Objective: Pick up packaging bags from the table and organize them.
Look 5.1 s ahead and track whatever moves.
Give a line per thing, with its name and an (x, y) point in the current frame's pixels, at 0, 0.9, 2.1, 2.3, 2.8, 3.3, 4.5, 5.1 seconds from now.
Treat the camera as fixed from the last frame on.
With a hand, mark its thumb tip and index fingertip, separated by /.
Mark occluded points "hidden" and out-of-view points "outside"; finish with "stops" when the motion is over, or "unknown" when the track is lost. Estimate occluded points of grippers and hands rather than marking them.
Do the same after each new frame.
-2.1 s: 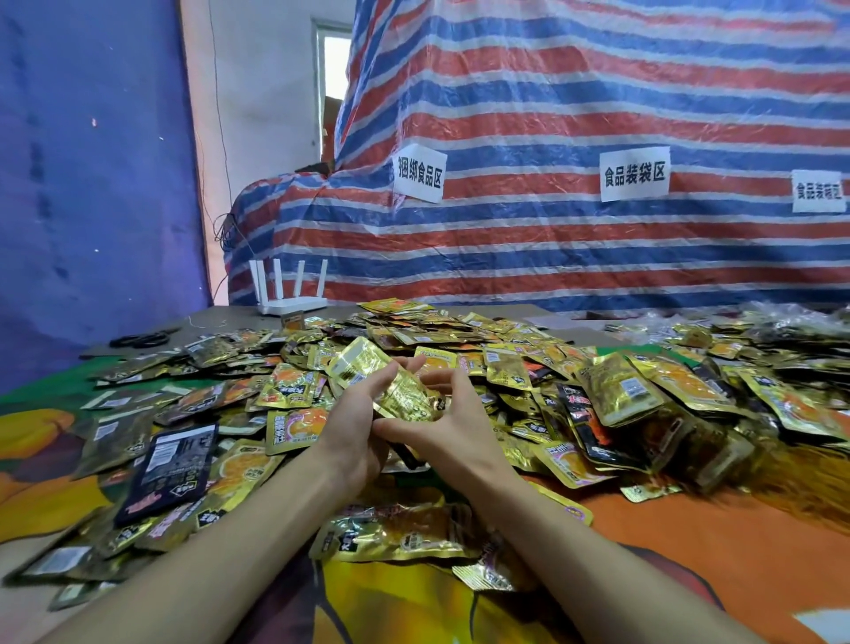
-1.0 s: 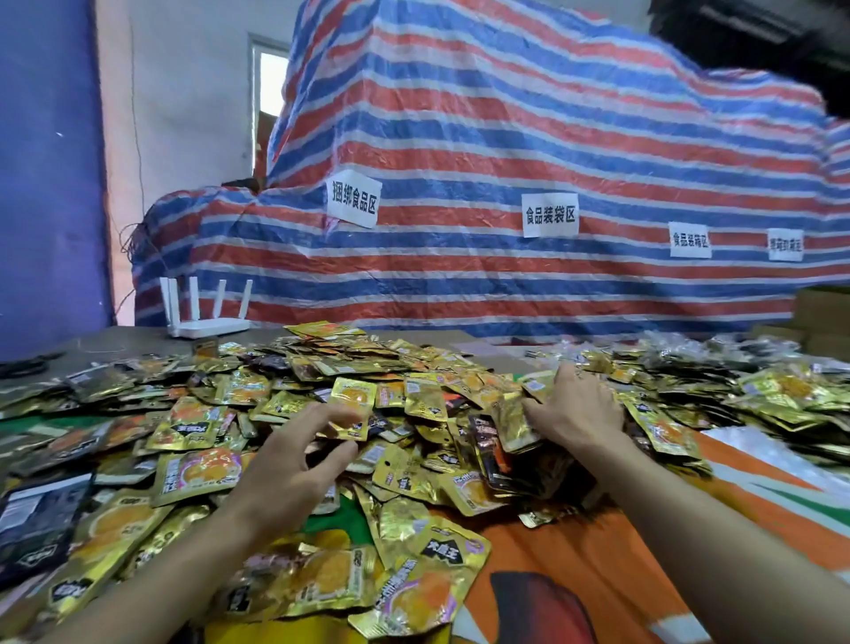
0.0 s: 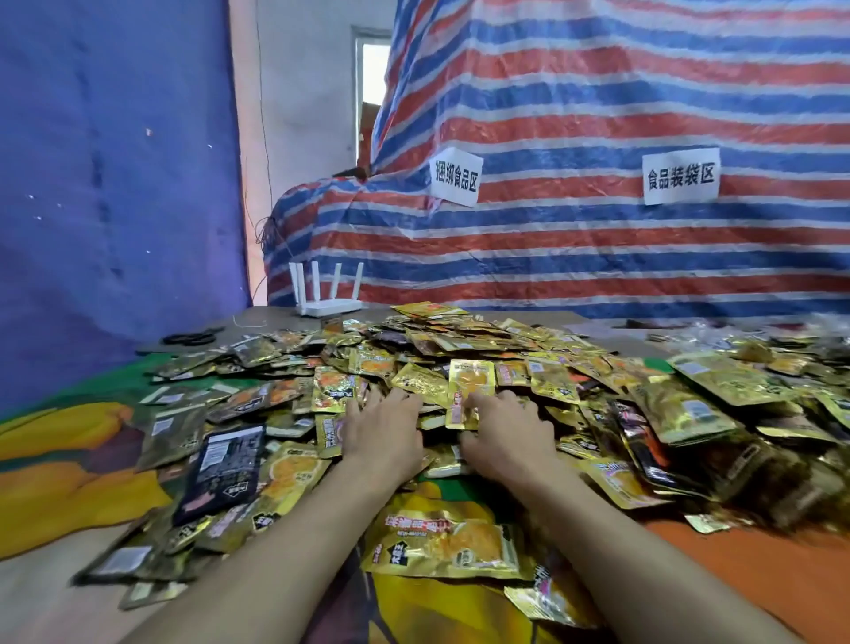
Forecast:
bundle of gold and orange snack packets: hidden (424, 374) (422, 400) (423, 399) (423, 400) (425, 401) (453, 416) (444, 420)
left hand: (414, 422)/(420, 396) (398, 361)/(410, 349) (395, 346)/(400, 339) (397, 345)/(399, 337) (398, 348)/(403, 339) (398, 346)/(403, 338) (426, 359)/(435, 364) (403, 361)/(403, 360)
right hand: (466, 434)/(464, 402) (488, 413)/(485, 393) (487, 418)/(482, 409) (506, 376)/(502, 373) (495, 419)/(484, 415) (488, 446)/(491, 432) (491, 351)/(462, 367) (461, 372)/(440, 386)

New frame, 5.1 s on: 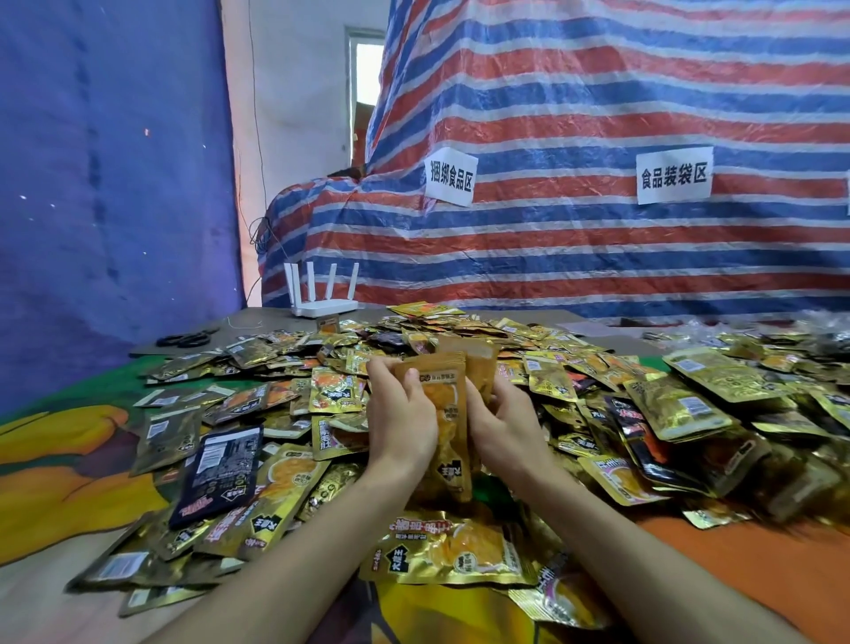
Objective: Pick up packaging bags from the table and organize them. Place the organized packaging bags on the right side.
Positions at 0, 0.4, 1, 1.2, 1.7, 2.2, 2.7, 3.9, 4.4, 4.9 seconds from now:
bundle of gold and orange snack packets: (444, 420) (445, 407) (468, 434) (472, 432) (504, 423) (513, 429) (507, 429) (506, 425) (474, 411) (441, 415)
yellow rubber band: hidden hidden hidden hidden hidden hidden hidden (838, 466) (521, 392) (485, 411)
left hand: (401, 360)/(402, 359) (424, 356)/(419, 341) (480, 450)/(478, 421) (492, 447)/(496, 440) (525, 446)/(503, 411) (529, 461)/(511, 425) (524, 461)/(508, 423) (524, 461)/(510, 423) (516, 437)/(528, 415) (471, 423)/(478, 410)
right hand: (459, 371)/(438, 385) (445, 382)/(434, 368) (484, 408)/(473, 405) (485, 397)/(481, 404) (621, 437)/(621, 434) outside outside (821, 460)/outside (521, 391)/(536, 392) (491, 410)/(494, 408)

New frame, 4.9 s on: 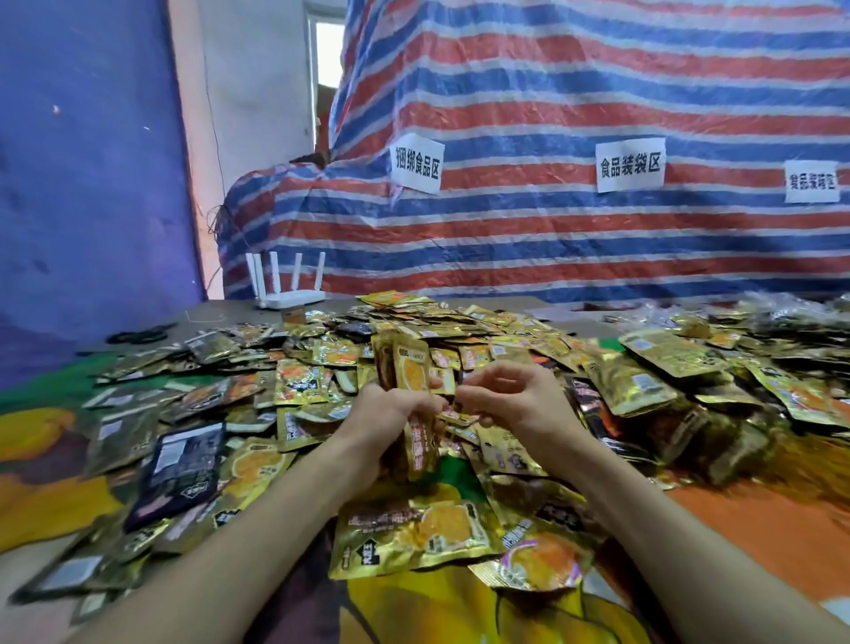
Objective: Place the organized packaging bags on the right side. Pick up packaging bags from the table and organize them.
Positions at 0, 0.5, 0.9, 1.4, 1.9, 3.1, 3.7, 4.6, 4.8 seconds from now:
bundle of gold and orange snack packets: (408, 401) (422, 414) (391, 399) (396, 404) (375, 375) (558, 352) (557, 381) (555, 428) (555, 428)
yellow rubber band: (450, 396) (445, 408) (431, 405) (426, 405) (404, 405) hidden hidden hidden hidden
left hand: (437, 408)/(444, 395) (446, 429)/(440, 409) (417, 403)/(429, 383) (426, 400)/(427, 390) (402, 352)/(405, 364) (400, 352)/(411, 367) (355, 406)/(339, 362) (361, 387)/(352, 379) (347, 369)/(348, 367)
right hand: (456, 394)/(459, 392) (444, 413)/(449, 404) (467, 386)/(462, 398) (449, 398)/(443, 356) (389, 431)/(405, 353) (553, 358)/(577, 335) (467, 385)/(460, 351) (434, 385)/(423, 364) (434, 371)/(431, 372)

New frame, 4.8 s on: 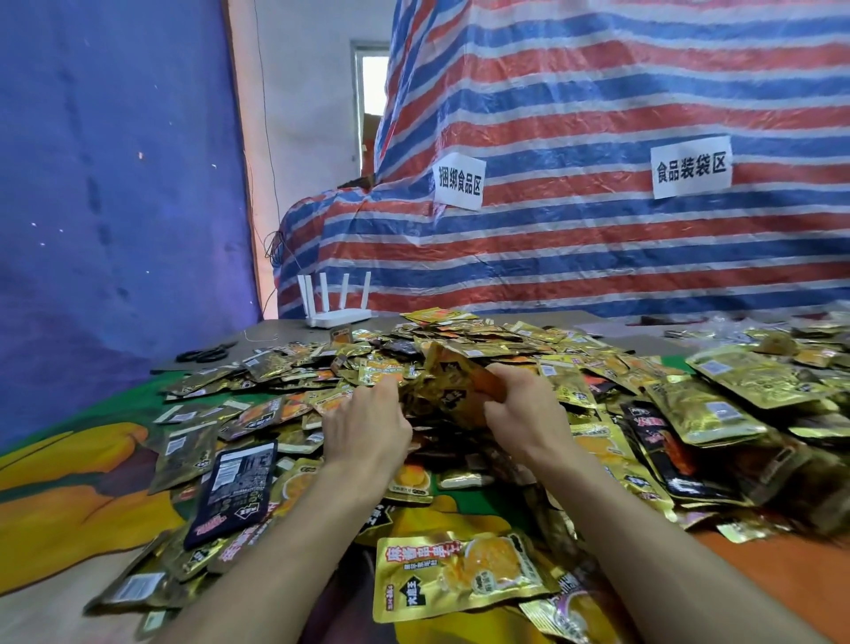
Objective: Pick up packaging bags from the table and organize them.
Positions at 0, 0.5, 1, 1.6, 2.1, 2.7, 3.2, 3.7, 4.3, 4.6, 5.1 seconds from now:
bundle of gold snack packets: (458, 382) (489, 383) (502, 391) (499, 395) (483, 394) (432, 393) (461, 381) (459, 386) (457, 432) (455, 435) (461, 403)
left hand: (392, 391)/(393, 388) (392, 426)/(397, 417) (432, 464)/(393, 423) (429, 412)/(453, 399) (366, 359)/(378, 369) (405, 364)/(402, 414) (386, 346)/(405, 395) (444, 362)/(428, 425) (485, 454)/(487, 431) (476, 443)/(468, 382) (474, 437)/(482, 392)
right hand: (481, 393)/(478, 395) (499, 361)/(495, 361) (516, 366)/(526, 347) (513, 372)/(524, 352) (500, 366)/(504, 357) (482, 382)/(483, 387) (536, 348)/(528, 354) (459, 355)/(458, 370) (480, 394)/(460, 398) (481, 387)/(471, 349) (740, 477)/(765, 480)

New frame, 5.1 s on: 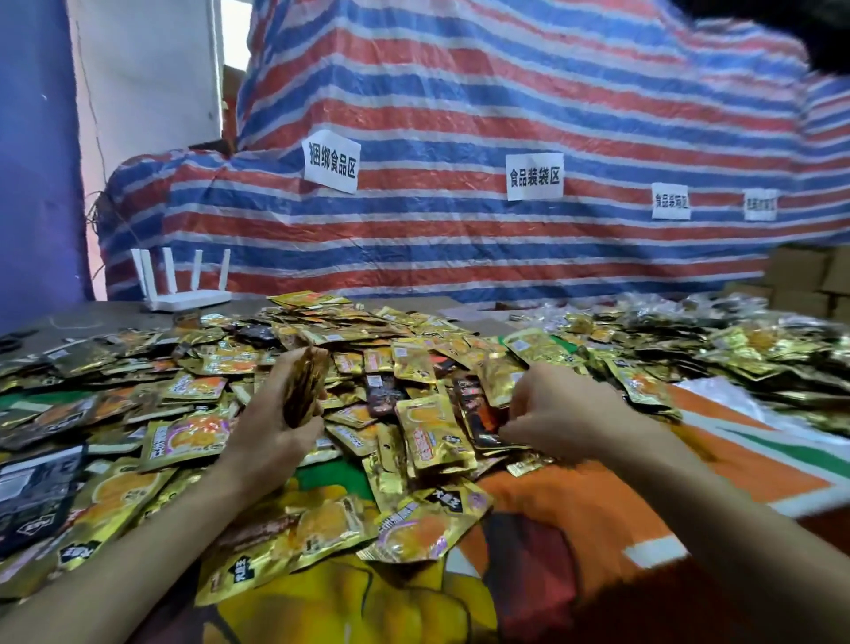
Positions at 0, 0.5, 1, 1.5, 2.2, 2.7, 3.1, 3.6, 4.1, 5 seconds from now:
bundle of gold snack packets: (305, 386) (308, 392) (309, 393) (305, 390) (284, 405) (275, 426) (288, 437) (290, 425) (238, 385) (289, 398)
yellow rubber band: hidden hidden (665, 495) (634, 459) (313, 402) (309, 415) (341, 376) (324, 385) (287, 396) hidden
left hand: (320, 417)/(325, 375) (325, 425)/(335, 372) (323, 423)/(339, 373) (324, 422)/(330, 382) (302, 425)/(299, 401) (300, 428)/(325, 407) (311, 437)/(320, 424) (307, 430)/(328, 418) (235, 339)/(254, 362) (297, 356)/(334, 375)
right hand: (519, 428)/(534, 428) (672, 449)/(664, 449) (651, 490)/(660, 484) (626, 439)/(639, 440) (315, 401)/(316, 410) (365, 393)/(364, 402) (355, 378)/(331, 348) (332, 385)/(317, 349) (261, 427)/(274, 379) (272, 410)/(297, 372)

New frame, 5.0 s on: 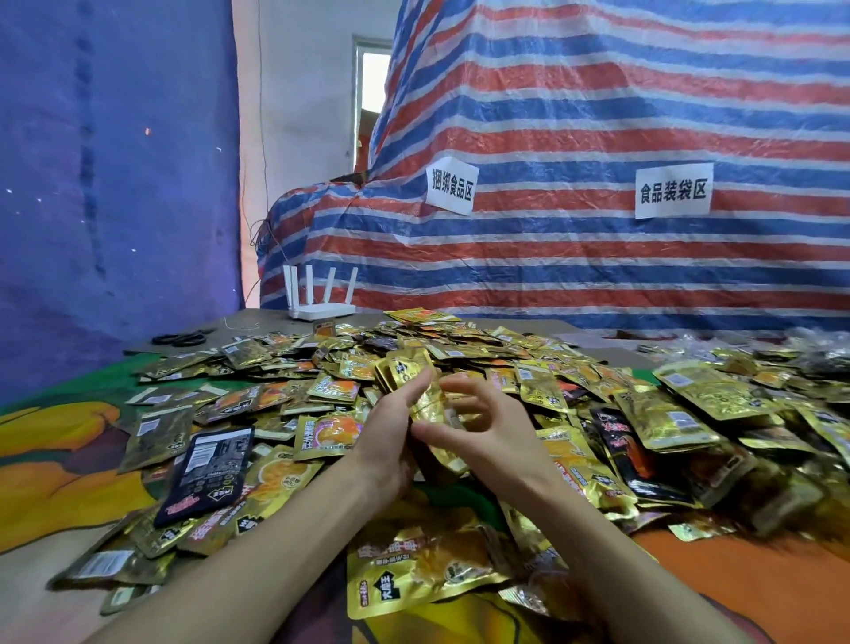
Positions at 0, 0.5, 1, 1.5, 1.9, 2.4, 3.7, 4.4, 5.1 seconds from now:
bundle of gold snack packets: (425, 409) (542, 391) (597, 411) (614, 423) stops
bunch of gold snack packets: hidden hidden hidden hidden hidden (420, 370) (441, 379) (429, 402) (454, 413)
left hand: (435, 368)/(467, 391) (425, 358)/(437, 366) (387, 386)/(396, 369) (387, 443)/(371, 394) (371, 417)/(390, 406) (401, 365)/(395, 373) (379, 370)/(362, 361) (443, 363)/(442, 379) (468, 461)/(478, 382)
right hand: (414, 419)/(434, 384) (548, 389)/(562, 368) (596, 408)/(618, 395) (448, 448)/(445, 403) (454, 429)/(453, 424) (465, 372)/(463, 371) (487, 390)/(510, 351) (436, 415)/(425, 385) (474, 397)/(463, 382)

